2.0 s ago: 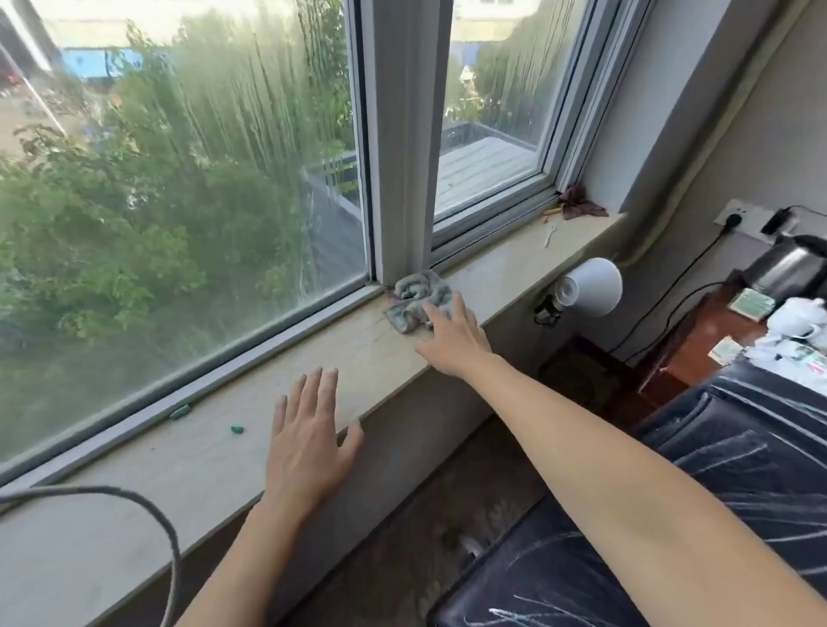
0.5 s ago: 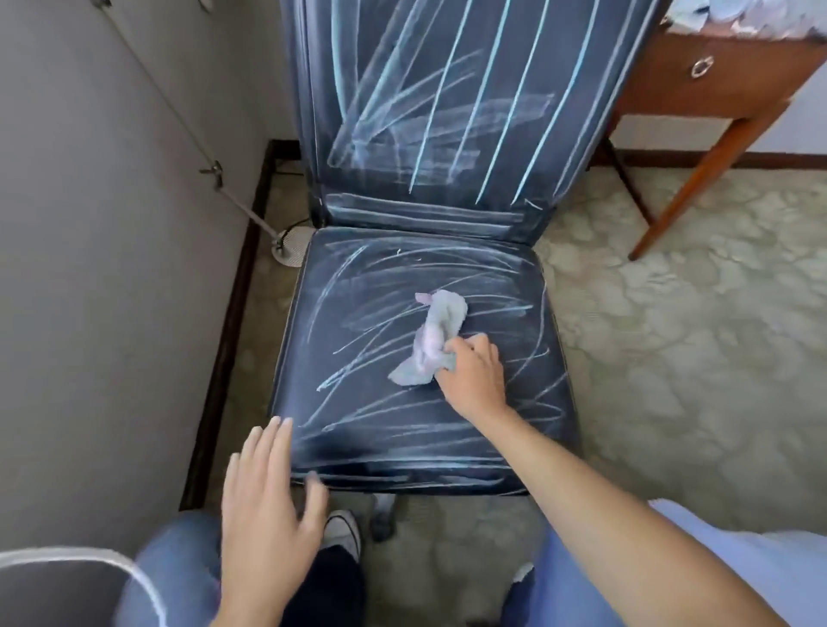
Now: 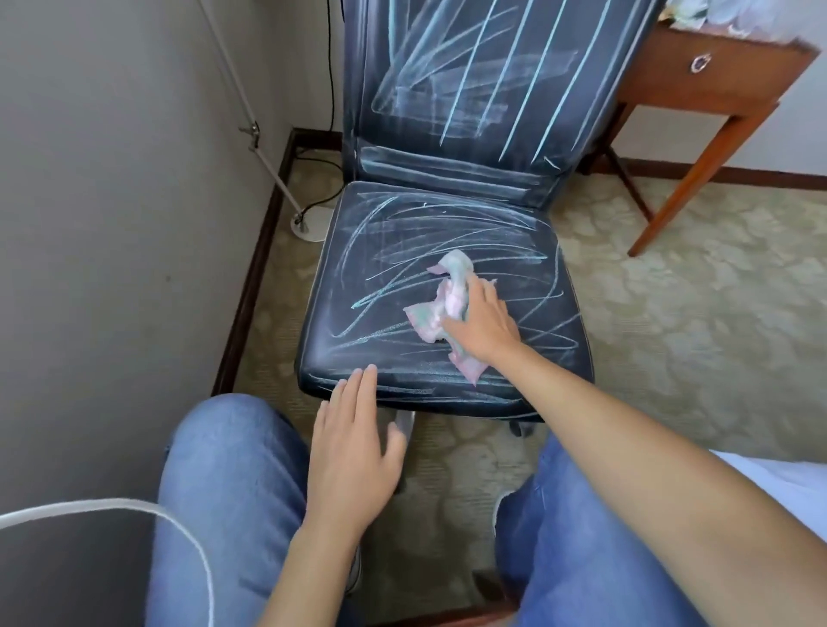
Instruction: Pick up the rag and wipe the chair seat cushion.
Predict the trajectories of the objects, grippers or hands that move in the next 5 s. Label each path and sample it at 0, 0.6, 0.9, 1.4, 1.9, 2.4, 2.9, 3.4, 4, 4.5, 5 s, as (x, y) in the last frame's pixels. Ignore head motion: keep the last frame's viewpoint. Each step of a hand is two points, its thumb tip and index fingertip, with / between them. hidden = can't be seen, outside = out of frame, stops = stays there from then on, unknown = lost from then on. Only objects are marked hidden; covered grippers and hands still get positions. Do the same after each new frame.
pale blue and pink rag: (448, 310) (436, 327) (426, 342) (397, 351) (332, 336) (398, 351) (422, 362) (387, 393) (384, 426) (392, 441) (443, 408)
left hand: (392, 420)/(369, 364) (399, 416)/(386, 363) (401, 390)/(401, 355) (371, 357)/(362, 339) (314, 353)/(316, 334) (311, 357)/(318, 330) (334, 391)/(359, 371) (360, 375)/(364, 384) (367, 382)/(355, 375) (378, 388)/(356, 375) (374, 385)/(354, 372)
right hand: (446, 315)/(464, 282) (428, 334)/(434, 320) (419, 341)/(435, 333) (392, 346)/(397, 316) (340, 351)/(343, 339) (403, 332)/(417, 324) (421, 348)/(427, 339) (379, 401)/(371, 375) (378, 444)/(371, 403) (383, 464)/(379, 422) (416, 415)/(430, 396)

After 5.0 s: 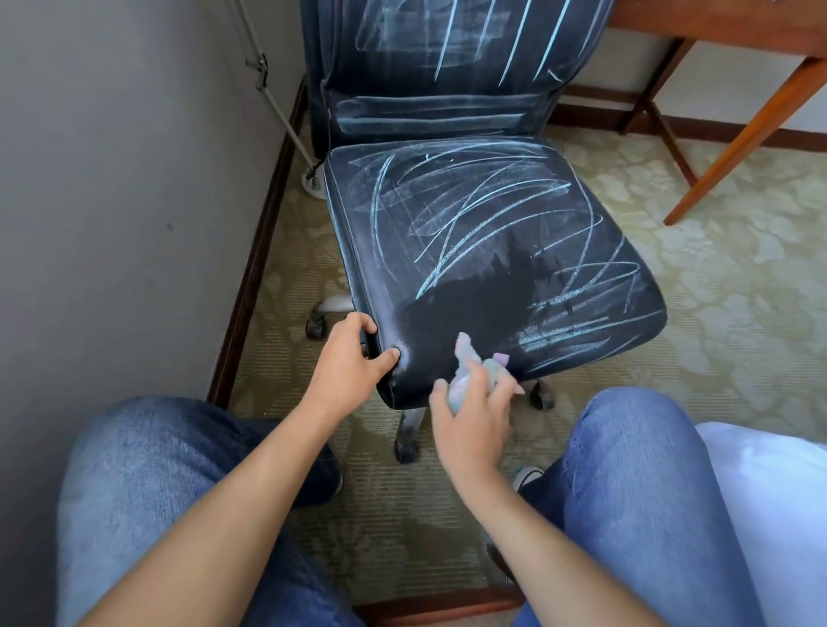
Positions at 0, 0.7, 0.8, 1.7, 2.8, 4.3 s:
pale blue and pink rag: (473, 376) (390, 381) (398, 379) (451, 306) (426, 317) (413, 295)
black swivel office chair: (481, 252) (475, 247) (475, 245) (467, 236) (460, 233) (461, 232)
left hand: (396, 348)/(373, 334) (358, 325)/(370, 329) (367, 322)/(370, 330) (396, 347)/(363, 281) (395, 348)/(364, 285) (376, 330)/(373, 312)
right hand: (441, 383)/(458, 363) (373, 399)/(362, 382) (391, 387)/(383, 375) (451, 259)/(452, 259) (424, 275)/(425, 276) (406, 337)/(408, 296)

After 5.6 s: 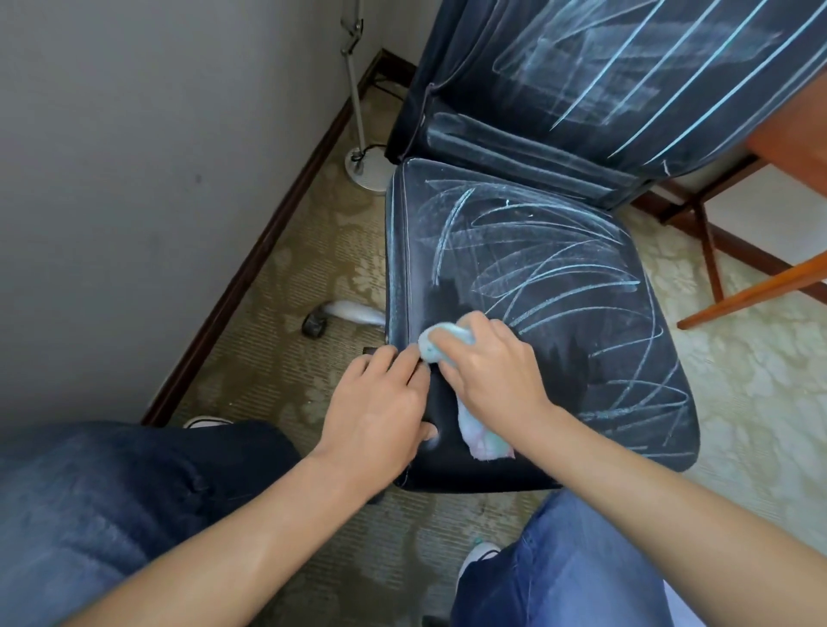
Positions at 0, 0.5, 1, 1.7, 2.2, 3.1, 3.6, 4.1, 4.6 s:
pale blue and pink rag: (460, 381) (451, 381) (451, 328) (385, 401) (381, 397) (400, 501) (403, 445) (383, 497) (391, 344)
black swivel office chair: (532, 304) (530, 304) (521, 301) (522, 315) (533, 318) (535, 324) (538, 329) (538, 326) (535, 320)
left hand: (427, 441)/(416, 375) (422, 433)/(411, 371) (408, 361)/(404, 351) (416, 385)/(384, 322) (377, 375)/(386, 356) (403, 472)/(411, 489) (400, 450)/(407, 410) (376, 468)/(385, 479) (382, 340)/(398, 318)
right hand: (450, 362)/(445, 344) (440, 358)/(439, 342) (440, 291)/(436, 275) (396, 418)/(383, 360) (436, 367)/(436, 324) (439, 379)/(441, 332) (439, 378)/(440, 332) (423, 356)/(430, 313) (424, 361)/(431, 318)

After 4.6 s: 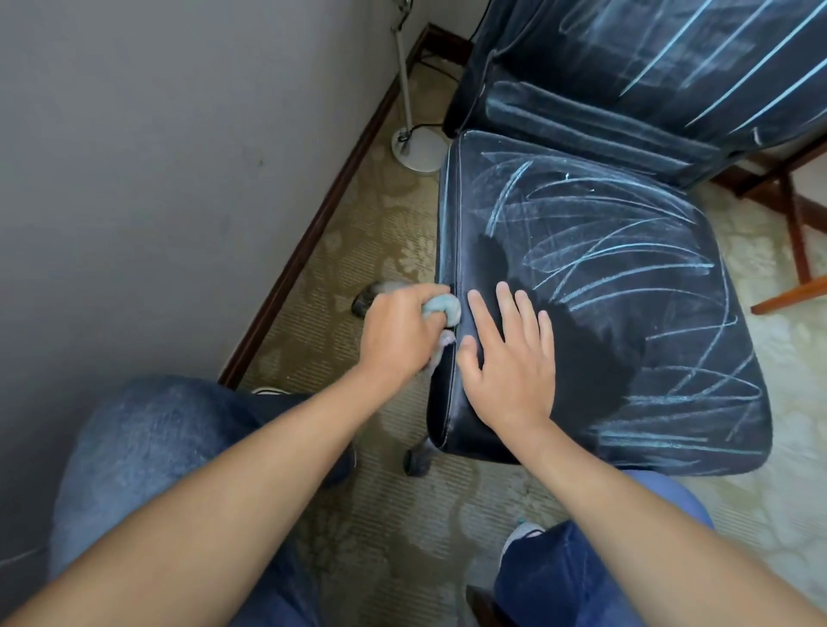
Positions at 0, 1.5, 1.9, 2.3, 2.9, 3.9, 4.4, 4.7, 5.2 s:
pale blue and pink rag: (442, 319) (423, 176) (454, 262) (474, 380) (548, 348) (547, 312) (534, 325) (547, 359) (568, 379)
black swivel office chair: (594, 295) (599, 287) (606, 292) (623, 307) (665, 327) (605, 301) (597, 304) (608, 316) (609, 364)
left hand: (434, 316)/(449, 295) (413, 167)/(421, 155) (443, 273)/(458, 267) (461, 384)/(477, 371) (526, 337)/(550, 333) (522, 343)/(459, 270) (523, 367)/(471, 332) (530, 407)/(519, 395) (537, 448)/(516, 443)
right hand: (475, 337)/(482, 294) (499, 416)/(514, 352) (484, 402)/(505, 340) (476, 396)/(502, 332) (515, 360)/(570, 300) (545, 328)/(536, 310) (536, 346)/(524, 333) (544, 376)/(533, 352) (566, 395)/(557, 378)

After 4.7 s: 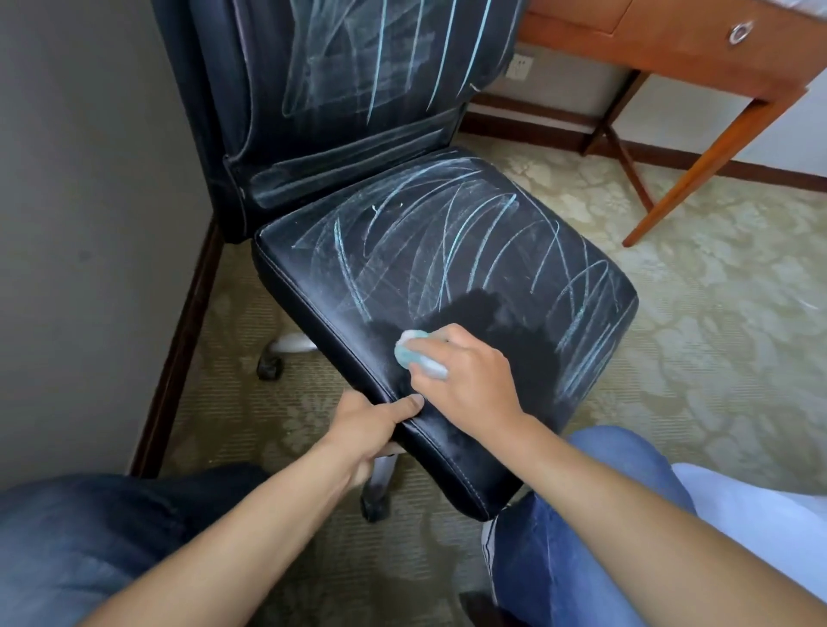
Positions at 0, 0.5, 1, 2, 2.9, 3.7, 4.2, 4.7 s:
pale blue and pink rag: (419, 353) (442, 364) (422, 359) (379, 361) (345, 366) (312, 330) (468, 532) (377, 364)
black swivel office chair: (450, 297) (452, 335) (445, 335) (438, 333) (435, 331) (425, 330) (425, 327) (432, 327)
left hand: (422, 403)/(412, 395) (431, 440)/(417, 442) (383, 379)/(373, 383) (384, 403)/(378, 394) (337, 418)/(346, 380) (283, 342)/(314, 353) (330, 322)/(329, 349) (329, 335)/(327, 354)
right hand: (420, 370)/(405, 351) (445, 380)/(434, 367) (427, 378)/(409, 363) (380, 381)/(367, 368) (340, 389)/(324, 370) (309, 341)/(301, 326) (478, 544)/(455, 539) (375, 365)/(358, 353)

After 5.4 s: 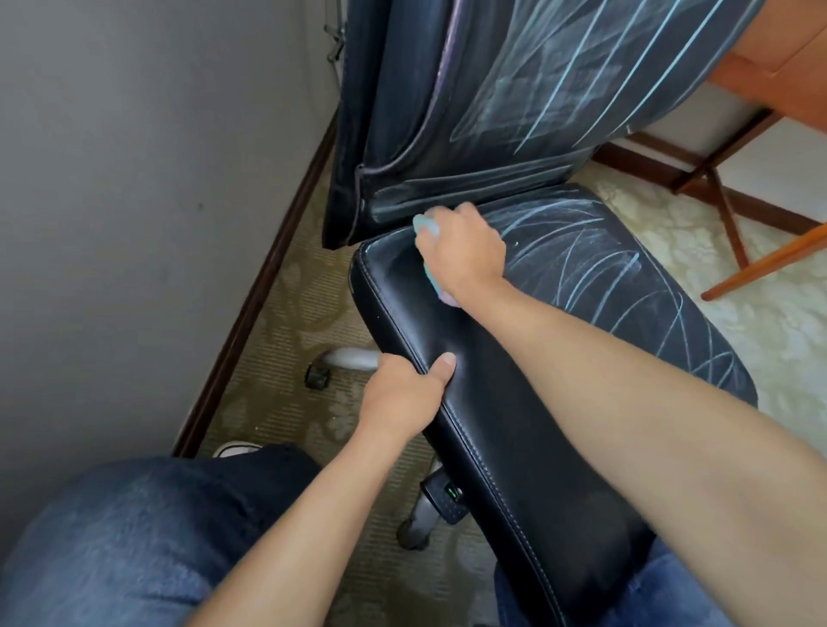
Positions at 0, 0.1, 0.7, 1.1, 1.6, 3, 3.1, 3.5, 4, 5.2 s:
pale blue and pink rag: (430, 252) (392, 243) (360, 269) (483, 332) (536, 286) (472, 235) (451, 258) (457, 256) (506, 322) (608, 493)
black swivel office chair: (543, 362) (541, 362) (537, 362) (543, 358) (553, 356) (546, 344) (545, 343) (543, 343) (548, 354) (587, 385)
left hand: (449, 348)/(412, 366) (451, 347)/(409, 368) (449, 353)/(420, 374) (459, 348)/(439, 290) (475, 344)/(453, 286) (478, 348)/(427, 288) (476, 347)/(426, 290) (468, 347)/(434, 323) (455, 336)/(443, 327) (526, 450)/(538, 400)
right hand: (428, 226)/(425, 224) (382, 242)/(381, 236) (365, 284)/(361, 272) (483, 337)/(471, 324) (540, 284)/(528, 274) (464, 240)/(454, 224) (443, 270)/(427, 253) (443, 234)/(440, 223) (504, 320)/(490, 303) (593, 513)/(601, 480)

